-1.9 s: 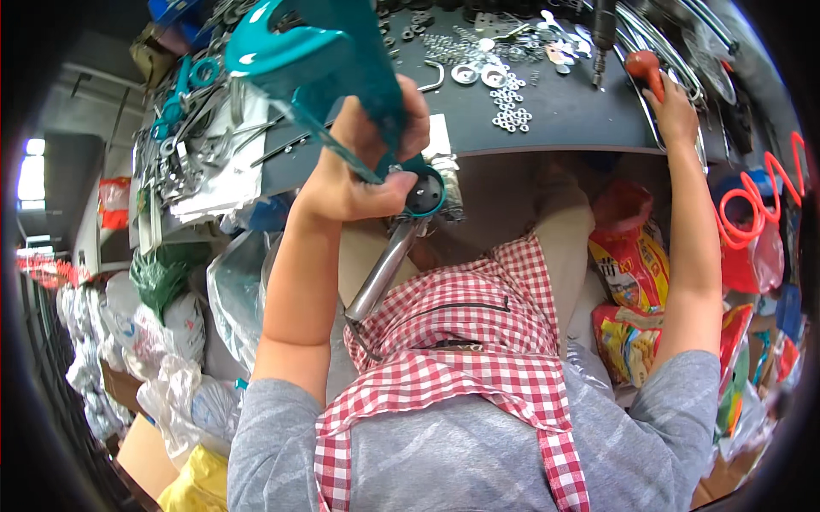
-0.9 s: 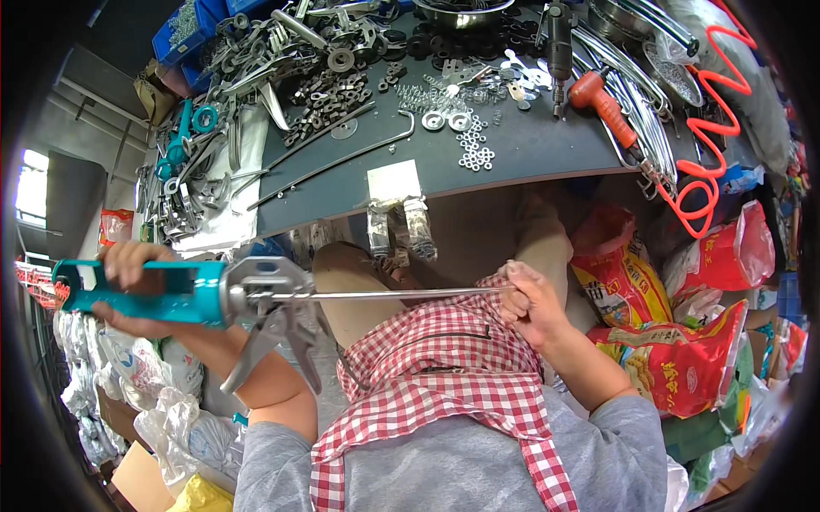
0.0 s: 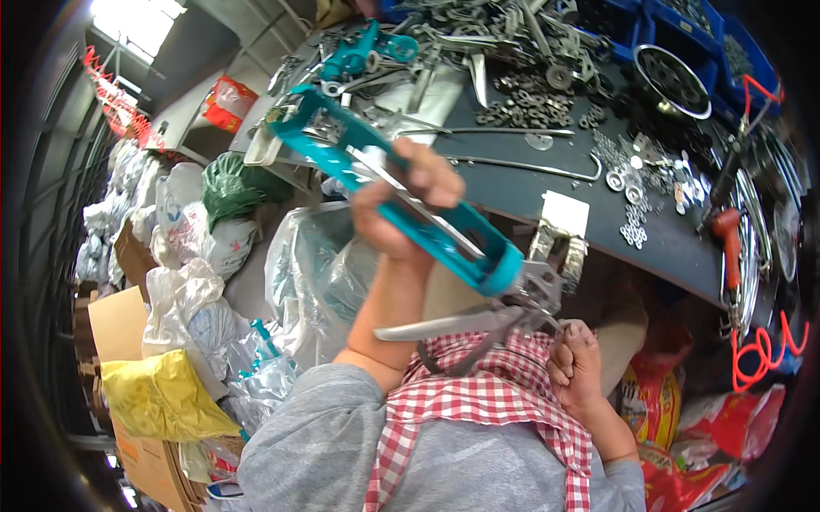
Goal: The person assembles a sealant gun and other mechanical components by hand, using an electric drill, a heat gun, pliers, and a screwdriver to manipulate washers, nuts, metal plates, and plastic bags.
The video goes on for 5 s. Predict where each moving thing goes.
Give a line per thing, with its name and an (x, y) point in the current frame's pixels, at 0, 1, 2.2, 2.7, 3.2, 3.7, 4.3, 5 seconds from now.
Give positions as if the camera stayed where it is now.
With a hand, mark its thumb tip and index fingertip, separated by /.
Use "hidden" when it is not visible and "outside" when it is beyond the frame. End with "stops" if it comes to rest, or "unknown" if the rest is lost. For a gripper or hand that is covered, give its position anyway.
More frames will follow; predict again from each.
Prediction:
teal sealant gun: (455, 243) (556, 223) (568, 208) (569, 202) (557, 206) (573, 202) stops
black power drill: (728, 173) (728, 173) (728, 173) (728, 173) (722, 176) hidden (713, 50) (745, 122)
round metal plunger disc: (634, 193) (634, 192) hidden hidden (553, 155) hidden hidden (598, 134)
left hand: (368, 182)/(396, 148) (575, 247)/(578, 206) (589, 231)/(600, 189) (588, 234)/(596, 193) (580, 231)/(578, 190) (591, 220)/(596, 184) (590, 222)/(598, 185) (594, 218)/(600, 177)
right hand: (568, 330)/(562, 335) (624, 199)/(630, 184) (619, 193)/(627, 133) (627, 192)/(624, 154) (719, 144)/(717, 144) unknown

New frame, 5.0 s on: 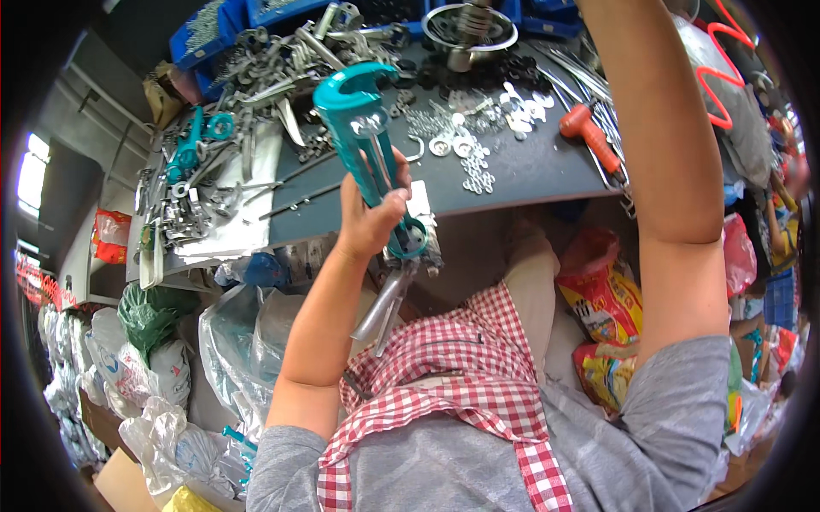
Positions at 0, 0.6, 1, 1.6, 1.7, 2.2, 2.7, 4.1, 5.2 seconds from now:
teal sealant gun: (381, 192) (365, 189) (370, 191) (346, 239) (328, 252) (272, 298) (345, 231) (406, 189) (325, 262)
black power drill: (473, 19) (516, 110) (554, 105) (563, 105) (560, 101) (540, 68) stops
round metal plunger disc: (369, 124) (329, 141) (328, 141) (278, 200) (225, 214) (119, 324) hidden (409, 336) (374, 344)
clear plastic bag: (240, 205) (240, 205) (240, 205) (240, 205) (240, 205) (240, 205) (240, 205) (252, 215) (225, 230)
left hand: (405, 196)/(398, 157) (394, 204)/(388, 163) (393, 201)/(388, 162) (370, 246)/(366, 197) (342, 259)/(345, 201) (176, 327)/(167, 282) (312, 302)/(282, 254) (208, 250)/(204, 246) (288, 219)/(296, 211)

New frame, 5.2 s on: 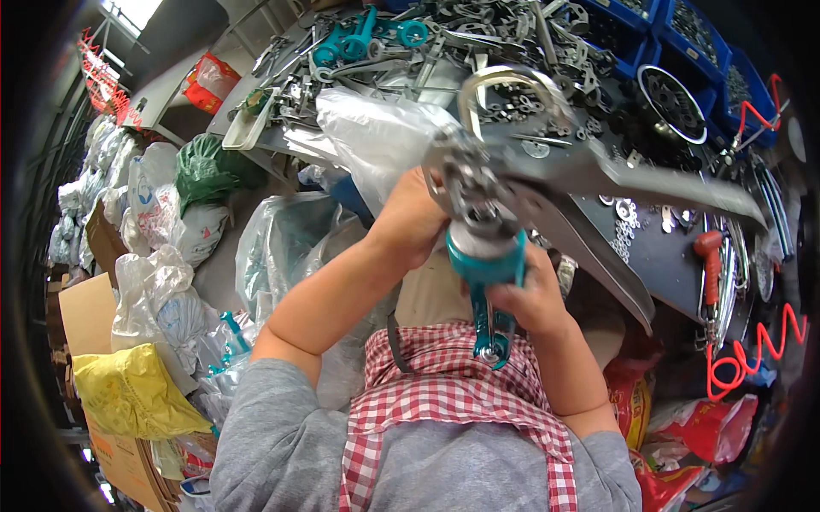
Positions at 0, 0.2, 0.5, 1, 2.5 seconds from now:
teal sealant gun: (487, 250) (563, 203) (502, 284) (477, 290) (574, 269)
round metal plunger disc: (489, 355) (518, 351) (536, 386) hidden (522, 407)
clear plastic bag: (378, 143) (432, 178) (399, 212) (405, 196) (592, 216)
left hand: (479, 184)/(487, 181) (447, 144)/(463, 156) (458, 128)/(448, 154) (473, 157)/(450, 162) (479, 339)/(492, 334)
right hand: (488, 292)/(471, 252) (556, 234)/(543, 215) (499, 320)/(506, 254) (464, 298)/(483, 261) (603, 254)/(567, 232)

